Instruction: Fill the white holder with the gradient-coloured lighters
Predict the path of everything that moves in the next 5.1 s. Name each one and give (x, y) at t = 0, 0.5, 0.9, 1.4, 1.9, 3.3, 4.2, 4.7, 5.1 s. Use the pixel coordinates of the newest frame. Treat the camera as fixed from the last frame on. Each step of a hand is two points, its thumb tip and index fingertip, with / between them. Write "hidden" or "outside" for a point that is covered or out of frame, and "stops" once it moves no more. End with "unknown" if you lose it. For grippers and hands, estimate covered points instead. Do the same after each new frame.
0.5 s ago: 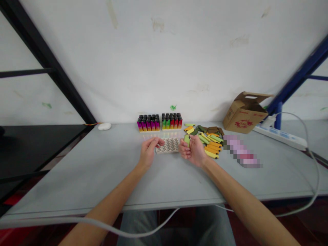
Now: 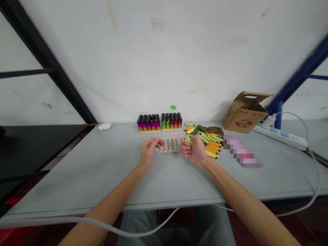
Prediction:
light green lighter: (188, 139) (187, 138) (187, 138) (187, 137) (186, 138) (190, 138) (195, 137) (193, 141) (191, 140)
right hand: (188, 137)/(188, 144) (187, 136)/(188, 144) (189, 134)/(183, 136) (187, 133)/(179, 133) (185, 133)/(182, 136) (191, 133)/(191, 145) (195, 132)/(196, 145) (193, 134)/(196, 148) (192, 135)/(193, 146)

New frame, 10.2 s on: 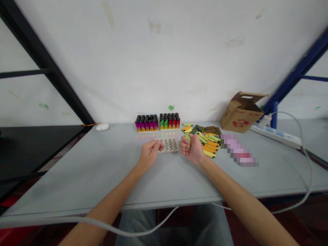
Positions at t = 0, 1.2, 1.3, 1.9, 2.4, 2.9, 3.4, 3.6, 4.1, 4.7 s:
light green lighter: (188, 137) (188, 137) (188, 138) (182, 138) (179, 143) (179, 144) (171, 135) stops
dark olive green lighter: hidden hidden hidden hidden hidden hidden (190, 134) (189, 138) (184, 143) (182, 137)
white slotted lighter holder: (167, 145) (167, 145) (167, 145) (166, 145) (170, 152) (169, 152) (165, 145) stops
left hand: (160, 141)/(163, 149) (160, 141)/(163, 149) (160, 141)/(163, 150) (160, 145)/(158, 138) (162, 152)/(164, 142) (166, 156)/(164, 142) (165, 150)/(157, 138) (165, 150)/(157, 139) stops
right hand: (186, 134)/(189, 143) (191, 134)/(191, 144) (190, 134)/(188, 142) (179, 139)/(177, 138) (178, 145)/(177, 143) (178, 147)/(177, 147) (190, 139)/(190, 132) (188, 141)/(188, 136) (179, 143)/(186, 139) (180, 140)/(181, 139)

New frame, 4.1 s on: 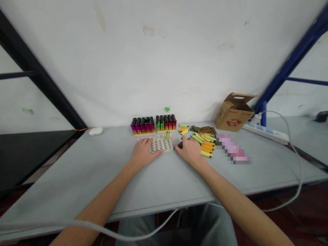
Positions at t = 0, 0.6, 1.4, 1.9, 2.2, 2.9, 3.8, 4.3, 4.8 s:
dark olive green lighter: (181, 144) (179, 139) (185, 138) (185, 139) (184, 140) stops
right hand: (177, 145)/(183, 141) (178, 142)/(178, 140) (184, 134)/(184, 141) (185, 134)/(184, 142) (183, 137)/(184, 143) (182, 138)/(183, 145) stops

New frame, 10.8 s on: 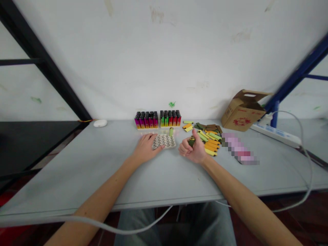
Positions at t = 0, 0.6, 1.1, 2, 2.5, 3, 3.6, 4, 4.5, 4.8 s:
dark olive green lighter: (191, 142) (189, 146) (187, 150) (185, 140) (179, 140) (181, 140) (181, 134) (185, 135) (188, 136) (189, 135)
right hand: (192, 127)/(193, 149) (185, 139)/(190, 154) (183, 144)/(186, 155) (184, 137)/(182, 141) (175, 146)/(169, 138) (176, 142)/(176, 139) (179, 136)/(176, 138) (188, 129)/(180, 133) (188, 132)/(186, 136) (189, 133)/(188, 136)

